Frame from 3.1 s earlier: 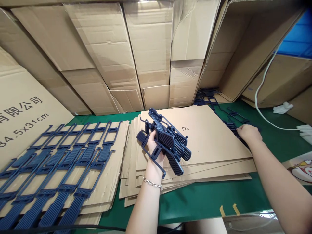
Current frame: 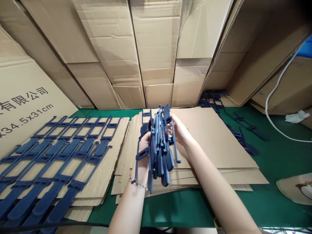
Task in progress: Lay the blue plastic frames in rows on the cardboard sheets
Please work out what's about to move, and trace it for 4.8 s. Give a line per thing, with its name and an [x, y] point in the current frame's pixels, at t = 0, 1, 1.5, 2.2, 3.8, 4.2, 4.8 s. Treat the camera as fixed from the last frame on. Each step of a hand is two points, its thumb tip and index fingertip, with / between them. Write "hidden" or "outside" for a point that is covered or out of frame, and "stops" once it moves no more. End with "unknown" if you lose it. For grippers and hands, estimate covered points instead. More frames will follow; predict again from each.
bunch of blue plastic frames: [158, 146] [142, 139] [138, 139] [136, 139] [162, 155] [162, 155] [163, 157]
blue plastic frame: [170, 130] [200, 127] [173, 129] [159, 121] [159, 118] stops
blue plastic frame: hidden hidden hidden hidden [150, 132] [150, 129] [147, 126]
left hand: [156, 132]/[157, 134] [137, 124]/[140, 127] [131, 126]/[133, 132] [127, 129]/[131, 130] [157, 131]/[159, 133] [145, 128]/[154, 132] [156, 127]/[155, 128]
right hand: [171, 114]/[164, 119] [205, 124]/[201, 118] [174, 149]/[167, 141] [159, 136]/[156, 126] [157, 145]/[146, 131] [160, 140]/[150, 125] [160, 134]/[154, 119]

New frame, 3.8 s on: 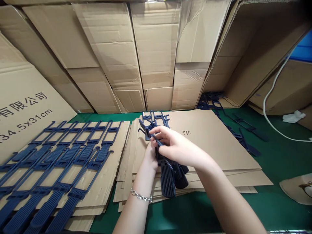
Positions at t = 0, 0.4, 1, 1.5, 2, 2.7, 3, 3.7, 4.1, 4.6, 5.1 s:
bunch of blue plastic frames: [166, 159] [165, 159] [167, 161] [166, 155] [152, 147] [149, 147] [152, 147] [148, 144] [147, 145] [145, 144] [142, 143]
blue plastic frame: [154, 136] [154, 133] [151, 131] [190, 109] [201, 123] [189, 123] [186, 136] [176, 128] [174, 123] [172, 122] [170, 120]
left hand: [160, 134]/[162, 137] [147, 131]/[157, 135] [159, 131]/[158, 131] [157, 134]/[168, 135] [142, 132]/[152, 132] [140, 131]/[151, 131] [144, 131]/[152, 131] [139, 132]/[149, 132] [139, 132]/[148, 131] [135, 132]/[144, 132] [133, 131]/[142, 129]
right hand: [161, 149]/[149, 135] [164, 144]/[154, 129] [164, 138]/[157, 123] [198, 108]/[191, 99] [212, 119]/[202, 112] [192, 114]/[195, 120] [190, 127]/[190, 129] [178, 145]/[171, 140] [177, 135]/[170, 127] [173, 135]/[168, 134] [158, 131]/[156, 122]

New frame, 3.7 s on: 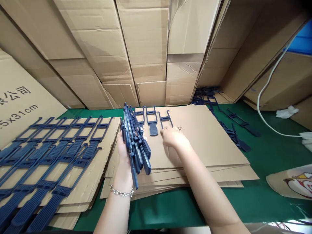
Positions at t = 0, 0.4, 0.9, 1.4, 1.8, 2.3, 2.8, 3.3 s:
blue plastic frame: [167, 125] [164, 120] [163, 119] [162, 116] [162, 117] [163, 119] [163, 119] hidden
left hand: [125, 129]/[135, 130] [125, 129]/[134, 129] [122, 129]/[131, 129] [119, 128]/[129, 126] stops
right hand: [168, 142]/[162, 137] [167, 132]/[162, 124] [163, 132]/[160, 130] [148, 128]/[147, 118] unknown

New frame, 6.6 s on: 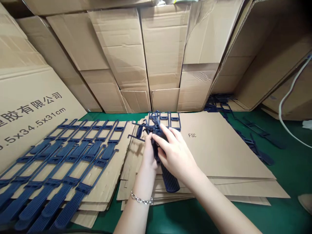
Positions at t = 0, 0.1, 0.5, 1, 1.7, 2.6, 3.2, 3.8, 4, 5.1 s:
bunch of blue plastic frames: [160, 153] [158, 152] [156, 149] [158, 146] [160, 143] [167, 147] [171, 143] [168, 144] [167, 143] [171, 145]
blue plastic frame: [145, 135] [142, 135] [140, 131] [134, 123] [197, 129] [189, 126] stops
blue plastic frame: hidden hidden hidden hidden hidden hidden [168, 134] [204, 127] [211, 128] [201, 127]
right hand: [161, 147]/[152, 136] [159, 143]/[152, 134] [156, 137]/[152, 129] [156, 138]/[153, 126] [205, 138]/[204, 139] [191, 133]/[189, 132] [177, 136]/[179, 143] [212, 130]/[211, 126] [220, 132]/[219, 129] [200, 138]/[200, 129]

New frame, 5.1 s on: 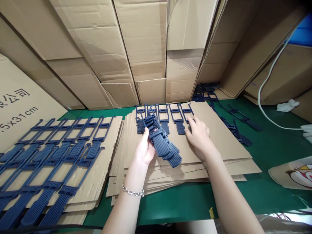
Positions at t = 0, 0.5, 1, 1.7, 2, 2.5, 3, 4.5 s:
bunch of blue plastic frames: [158, 138] [154, 134] [154, 137] [156, 140] [155, 140] [155, 140] [154, 140] [150, 138]
blue plastic frame: hidden [153, 129] [159, 135] [213, 118] [210, 118] [204, 117] [202, 116] [201, 115]
left hand: [148, 128]/[156, 129] [150, 128]/[154, 127] [145, 127]/[151, 129] [144, 126]/[146, 138] [143, 126]/[146, 138] [142, 126]/[146, 138] [143, 126]/[146, 139] [134, 126]/[142, 135]
right hand: [186, 128]/[187, 119] [159, 153]/[160, 132] [171, 138]/[166, 125] [219, 128]/[220, 124] [210, 129]/[214, 123] [206, 128]/[208, 123] [205, 128]/[207, 123] [162, 141]/[164, 123]

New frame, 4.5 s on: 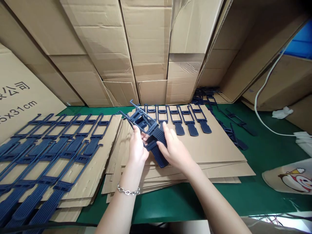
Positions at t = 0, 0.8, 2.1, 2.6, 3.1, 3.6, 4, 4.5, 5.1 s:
bunch of blue plastic frames: [149, 136] [147, 135] [149, 130] hidden hidden hidden hidden hidden hidden
blue plastic frame: [146, 125] [218, 151] [215, 144] stops
blue plastic frame: hidden hidden [155, 135] [209, 143] [199, 153] [200, 149] [197, 146] [199, 145] [199, 145]
blue plastic frame: hidden hidden hidden [150, 130] [145, 129] [146, 127] [150, 129] [182, 146] [201, 148]
left hand: [134, 124]/[141, 133] [131, 125]/[138, 134] [143, 127]/[147, 134] [140, 126]/[143, 128] [138, 128]/[138, 128] [137, 129]/[140, 125] [141, 128]/[144, 126] [175, 135]/[178, 136] [193, 141]/[186, 133]
right hand: [161, 140]/[163, 122] [223, 172]/[225, 161] [168, 162]/[163, 149] [213, 164]/[205, 167] [209, 173]/[206, 182] [208, 185]/[203, 178] [201, 176]/[195, 181] [180, 176]/[188, 155] [210, 174]/[207, 157]

